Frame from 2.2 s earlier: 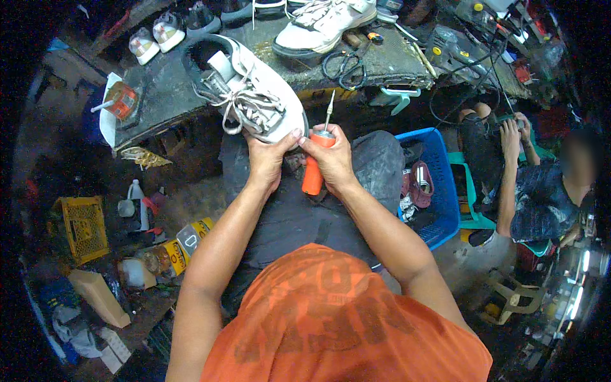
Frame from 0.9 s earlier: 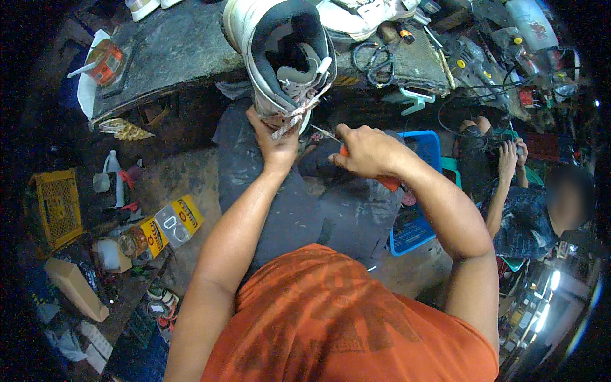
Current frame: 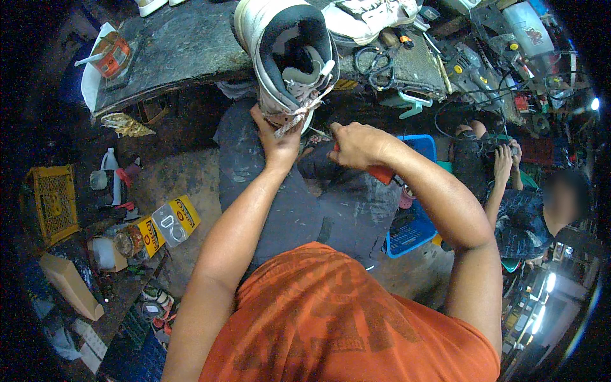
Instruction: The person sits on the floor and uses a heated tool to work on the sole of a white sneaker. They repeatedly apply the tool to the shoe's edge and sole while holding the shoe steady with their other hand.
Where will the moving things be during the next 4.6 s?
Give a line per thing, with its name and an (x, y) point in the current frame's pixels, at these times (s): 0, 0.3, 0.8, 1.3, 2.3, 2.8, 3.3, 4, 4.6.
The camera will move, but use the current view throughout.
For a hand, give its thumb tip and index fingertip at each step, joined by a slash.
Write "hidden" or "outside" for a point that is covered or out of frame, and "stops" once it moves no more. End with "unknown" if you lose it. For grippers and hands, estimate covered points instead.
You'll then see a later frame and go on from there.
orange-handled tool with metal tip: (358, 159) (358, 161) (356, 163) (353, 165) (355, 160) (365, 138) (365, 146) (368, 144) (370, 139)
right hand: (331, 156)/(338, 132) (330, 159)/(337, 135) (328, 160)/(336, 140) (325, 162)/(334, 140) (327, 156)/(337, 138) (338, 140)/(346, 124) (340, 146)/(347, 131) (344, 144)/(352, 130) (345, 141)/(353, 126)

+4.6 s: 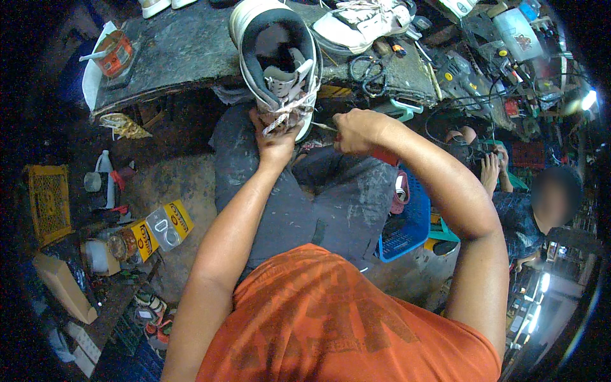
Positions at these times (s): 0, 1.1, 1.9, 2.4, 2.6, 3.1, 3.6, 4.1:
white lace-up sneaker: (279, 69) (268, 70) stops
orange-handled tool with metal tip: (363, 144) (340, 121) (361, 142) (361, 143) (360, 151) (355, 164) (352, 166) (340, 177)
left hand: (301, 125)/(264, 102) (297, 128)/(278, 108) (300, 124)/(283, 106) stops
right hand: (339, 146)/(346, 131) (340, 137)/(348, 126) (340, 144)/(347, 131) (341, 147)/(347, 131) (336, 153)/(343, 141) (335, 162)/(341, 148) (329, 162)/(338, 150) (316, 170)/(327, 157)

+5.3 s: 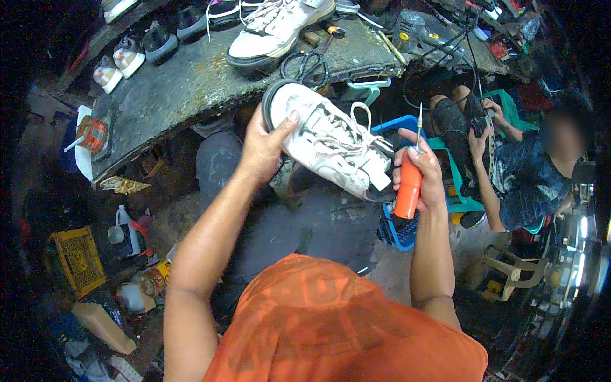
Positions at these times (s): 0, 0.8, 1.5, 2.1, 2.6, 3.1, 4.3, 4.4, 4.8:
white lace-up sneaker: (329, 141) (298, 199) (298, 202) stops
orange-handled tool with metal tip: (411, 172) (374, 216) (370, 213) (362, 209) (360, 209) (357, 208) (351, 223) (350, 220) (337, 224)
left hand: (293, 110)/(286, 98) (330, 160)/(318, 152) unknown
right hand: (406, 150)/(399, 133) (362, 195)/(359, 197) (353, 184)/(352, 192) (345, 185)/(346, 190) (341, 188)/(342, 189) (339, 189)/(340, 187) (343, 188)/(330, 196) (343, 186)/(329, 194) (323, 193)/(319, 202)

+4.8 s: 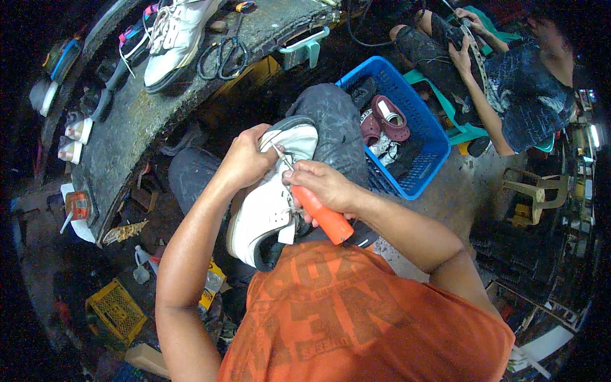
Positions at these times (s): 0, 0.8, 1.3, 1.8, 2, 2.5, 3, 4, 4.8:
white lace-up sneaker: (270, 194) (273, 194) (274, 191) (264, 158) (236, 161) (199, 213) (198, 208) (198, 206) (201, 203)
orange-handled tool with metal tip: (314, 203) (330, 191) (342, 183) (354, 149) (298, 137) (242, 192) (239, 216) (237, 217) (240, 213)
left hand: (280, 149)/(275, 137) (282, 150)/(273, 131) (280, 150)/(273, 133) (256, 131)/(245, 106) (221, 165)/(199, 114) (175, 208)/(168, 199) (183, 204)/(170, 196) (187, 200)/(176, 195) (191, 197)/(178, 192)
right hand: (287, 176)/(290, 185) (303, 159)/(299, 172) (320, 150)/(314, 163) (332, 126)/(328, 122) (259, 140)/(268, 114) (207, 213)/(212, 185) (200, 225)/(214, 209) (197, 228)/(209, 210) (202, 226)/(214, 204)

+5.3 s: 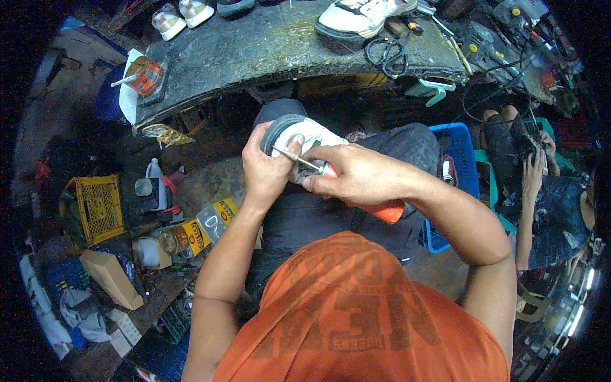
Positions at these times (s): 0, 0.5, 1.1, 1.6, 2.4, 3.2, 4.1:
white lace-up sneaker: (301, 150) (302, 152) (302, 152) (305, 150) (317, 135) (365, 175) (366, 176)
orange-handled tool with metal tip: (346, 184) (352, 182) (352, 183) (351, 184) (402, 169) (423, 227) (421, 219)
left hand: (298, 140)/(285, 126) (298, 140)/(284, 128) (303, 138)/(286, 127) (303, 137)/(287, 126) (296, 108)/(279, 94) (407, 165)/(394, 140) (404, 166)/(392, 142)
right hand: (310, 180)/(311, 166) (313, 175)/(316, 162) (314, 176)/(318, 165) (312, 178)/(317, 158) (378, 145)/(367, 133) (416, 207)/(412, 201) (411, 196)/(406, 195)

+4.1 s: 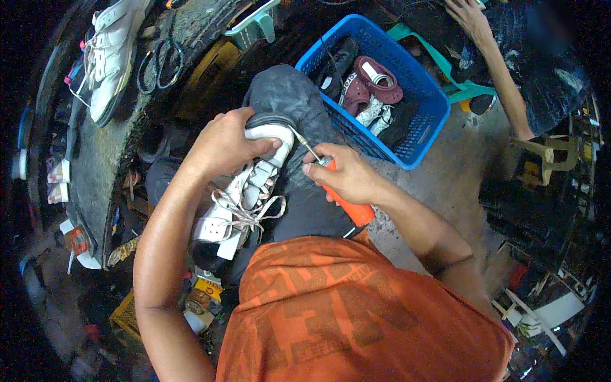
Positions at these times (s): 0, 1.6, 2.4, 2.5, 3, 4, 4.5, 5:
white lace-up sneaker: (243, 189) (244, 194) (228, 188) (227, 188) (153, 208) (130, 179) (130, 178) (127, 175)
orange-handled tool with metal tip: (339, 183) (336, 160) (315, 149) (316, 158) (256, 206) (230, 193) (224, 187) (208, 179)
left hand: (274, 146)/(253, 124) (258, 144)/(245, 142) (242, 162)/(237, 139) (254, 188)/(238, 169) (184, 230)/(170, 209) (164, 201)/(135, 200) (161, 203)/(125, 204) (161, 204)/(124, 206)
right hand: (304, 171)/(307, 165) (293, 160)/(305, 132) (278, 164)/(280, 131) (287, 175)/(283, 140) (230, 227)/(221, 179) (206, 208)/(203, 181) (206, 210)/(202, 175) (191, 205)/(191, 170)

